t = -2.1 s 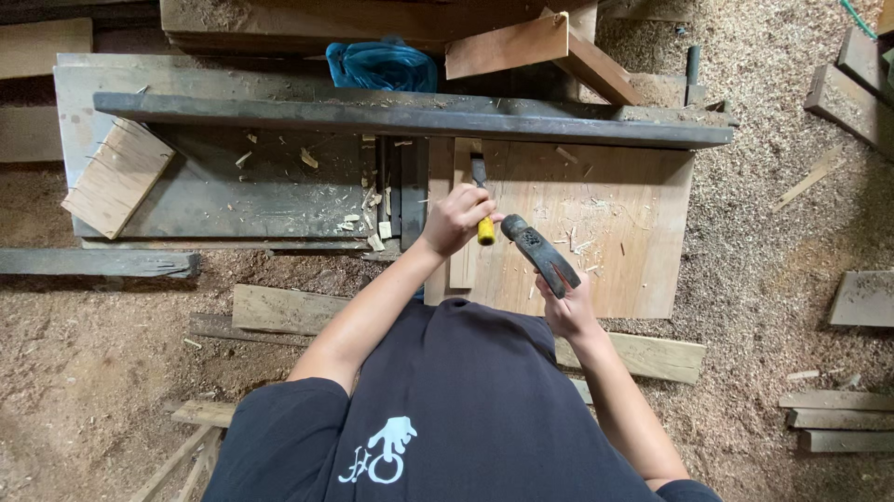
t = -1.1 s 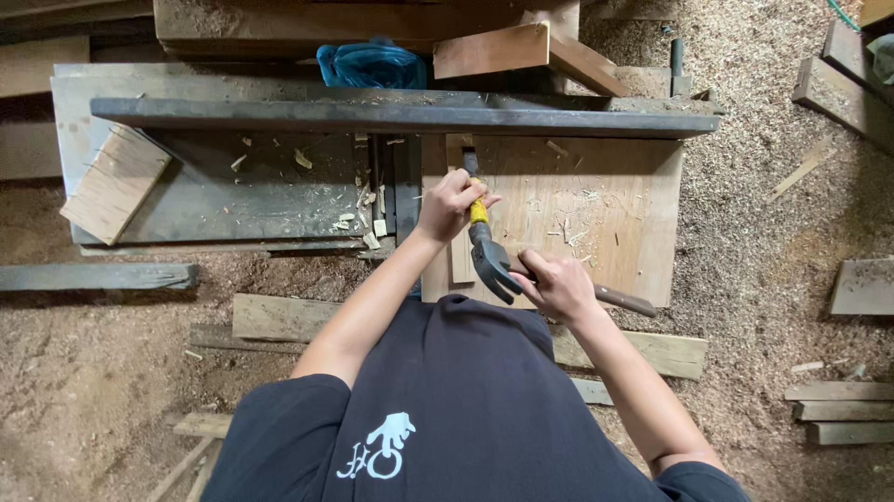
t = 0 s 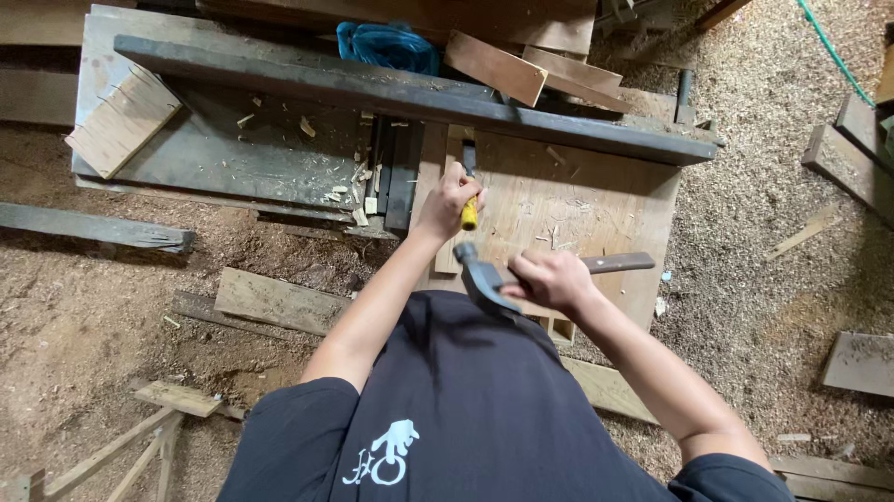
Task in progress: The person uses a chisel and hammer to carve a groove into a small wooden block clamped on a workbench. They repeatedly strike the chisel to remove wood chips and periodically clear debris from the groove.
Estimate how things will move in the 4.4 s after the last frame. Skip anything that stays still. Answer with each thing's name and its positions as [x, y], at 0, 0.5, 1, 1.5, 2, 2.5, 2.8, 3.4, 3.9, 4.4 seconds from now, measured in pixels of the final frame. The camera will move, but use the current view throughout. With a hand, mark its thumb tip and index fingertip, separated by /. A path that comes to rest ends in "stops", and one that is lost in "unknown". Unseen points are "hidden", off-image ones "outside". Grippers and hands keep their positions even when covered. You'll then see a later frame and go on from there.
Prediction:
claw hammer with wooden handle: [543, 273] [549, 272] [553, 264] [557, 261] [558, 264] [555, 258] [557, 264] [555, 265] [553, 268] [557, 260]
left hand: [484, 194]/[478, 193] [483, 193]/[477, 194] [484, 186]/[474, 189] [485, 186]/[477, 187] [485, 187]/[475, 188] [482, 197]/[475, 194] [476, 215]/[471, 211] [482, 218]/[472, 211] [482, 204]/[471, 202] [481, 195]/[469, 198]
right hand: [497, 289]/[517, 268] [501, 287]/[520, 266] [498, 282]/[521, 261] [505, 273]/[530, 260] [504, 270]/[532, 258] [499, 273]/[521, 256] [503, 272]/[528, 257] [509, 274]/[532, 258] [506, 280]/[531, 261] [505, 271]/[530, 257]

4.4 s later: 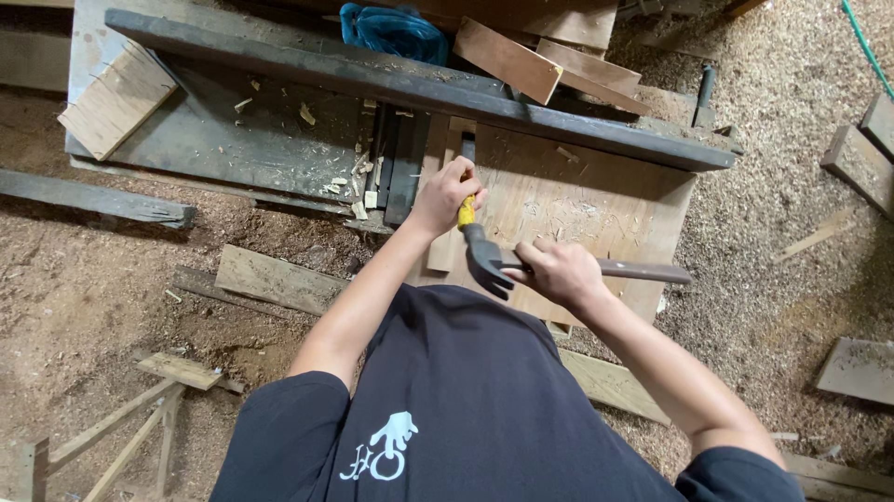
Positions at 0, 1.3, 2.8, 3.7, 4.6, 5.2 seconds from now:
claw hammer with wooden handle: [559, 265] [557, 269] [552, 282] [549, 278] stops

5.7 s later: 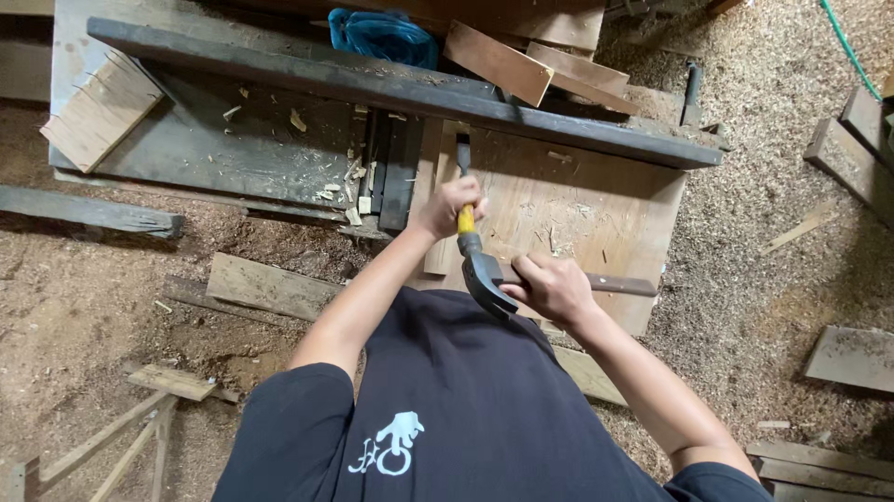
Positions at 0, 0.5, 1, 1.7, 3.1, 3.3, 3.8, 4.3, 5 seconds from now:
yellow-handled chisel: [465, 184] [466, 182] [467, 175] [462, 165] [467, 176] [465, 171] [466, 168] [462, 192] [418, 154]
left hand: [486, 209]/[475, 210] [488, 203]/[474, 205] [489, 190]/[474, 193] [484, 166]/[468, 172] [488, 185]/[474, 188] [488, 181]/[474, 186] [491, 187]/[475, 189] [474, 228]/[472, 224] [424, 157]/[422, 170]
right hand: [500, 289]/[523, 272] [499, 296]/[521, 272] [499, 274]/[523, 261] [534, 263]/[537, 253] [504, 286]/[520, 260] [497, 275]/[519, 264] [508, 264]/[521, 253] [518, 284]/[532, 274] [521, 267]/[526, 261]

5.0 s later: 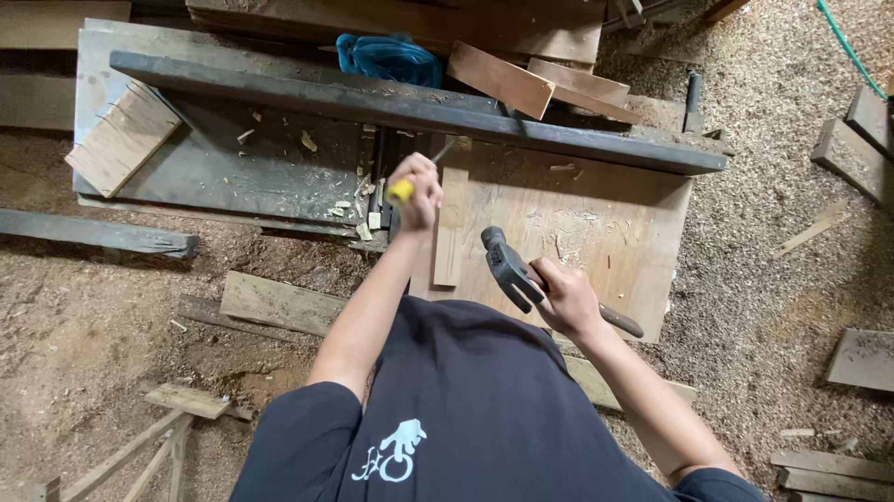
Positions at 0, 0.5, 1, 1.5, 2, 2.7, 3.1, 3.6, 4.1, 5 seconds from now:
yellow-handled chisel: [422, 169] [455, 195] [462, 196] [460, 183] [462, 184] [453, 194] [472, 204] [485, 199] stops
claw hammer with wooden handle: [553, 290] [550, 290] [544, 291] [526, 289] [530, 286] [539, 305] stops
left hand: [428, 172]/[427, 184] [472, 217]/[462, 213] [477, 216]/[469, 213] [477, 199]/[467, 197] [482, 200]/[471, 196] [469, 216]/[460, 213] [487, 223]/[479, 220] [498, 224]/[490, 219] [501, 222]/[494, 217] [504, 218]/[492, 211]
right hand: [524, 276]/[529, 271] [518, 280]/[526, 275] [512, 288]/[521, 275] [491, 301]/[504, 275] [488, 278]/[507, 272] [507, 295]/[522, 290] [512, 292]/[524, 285] stops

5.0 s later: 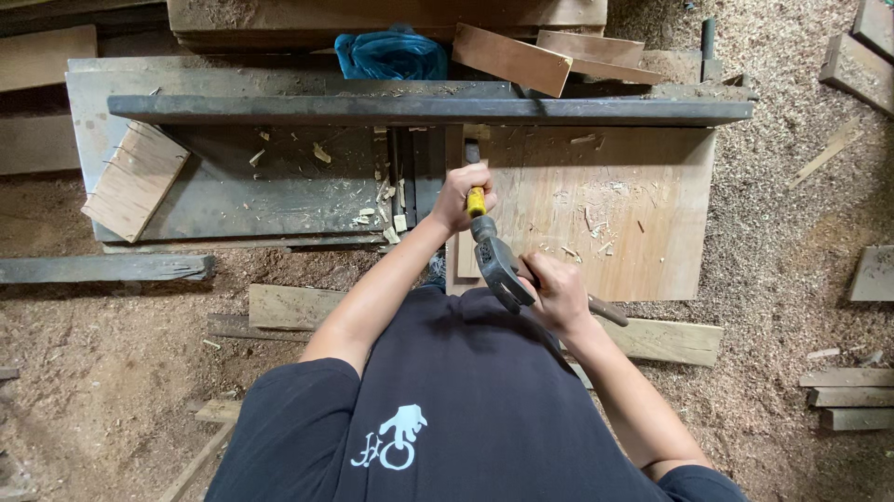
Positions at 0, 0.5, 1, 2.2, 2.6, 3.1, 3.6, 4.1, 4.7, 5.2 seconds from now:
left hand: [494, 198]/[481, 193] [494, 196]/[481, 192] [496, 199]/[485, 194] [503, 219]/[498, 214] [503, 211]/[495, 208] [502, 200]/[489, 199] [491, 195]/[477, 202] [491, 198]/[481, 203] [496, 186]/[480, 194] [498, 187]/[481, 194]
right hand: [513, 276]/[522, 263] [506, 276]/[530, 265] [509, 267]/[526, 260] [532, 277]/[540, 267] [526, 278]/[536, 265] [525, 275]/[531, 262] [518, 276]/[524, 264] [519, 273]/[523, 258] [520, 280]/[529, 266] [509, 266]/[524, 260]

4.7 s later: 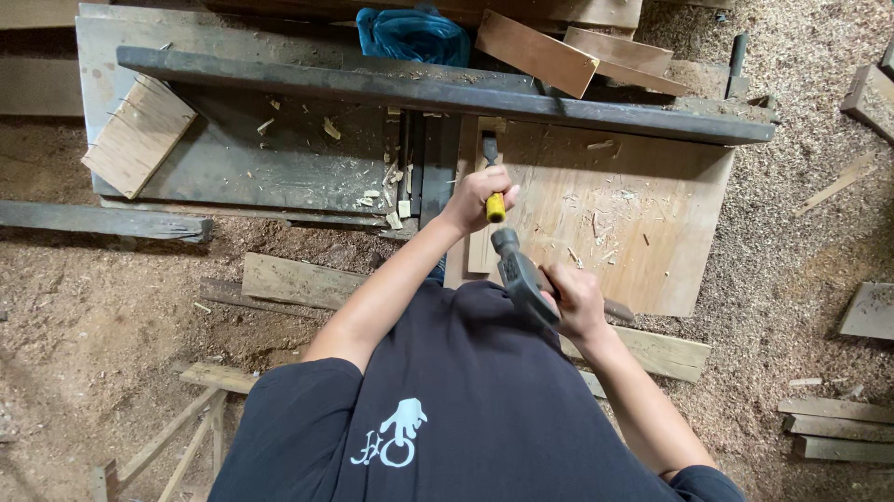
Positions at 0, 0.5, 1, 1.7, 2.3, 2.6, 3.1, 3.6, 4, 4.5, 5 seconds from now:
yellow-handled chisel: [493, 176] [495, 175] [497, 178] [498, 179] [493, 183] [494, 181] [496, 186] [498, 199] [494, 199] [495, 196] [502, 185]
left hand: [517, 191]/[500, 196] [519, 191]/[501, 196] [514, 202]/[502, 203] [522, 196]/[504, 200] [516, 201]/[501, 204] [519, 197]/[501, 202] [519, 202]/[503, 206] [516, 228]/[506, 229] [503, 237]/[505, 232] [517, 218]/[504, 222] [527, 201]/[509, 205]
right hand: [532, 289]/[542, 276] [522, 273]/[537, 269] [525, 284]/[540, 278] [532, 289]/[546, 275] [531, 288]/[544, 274] [523, 285]/[537, 274] [518, 301]/[528, 280] [531, 291]/[543, 287] [534, 293]/[548, 286] [530, 288]/[542, 282] [534, 295]/[546, 288]

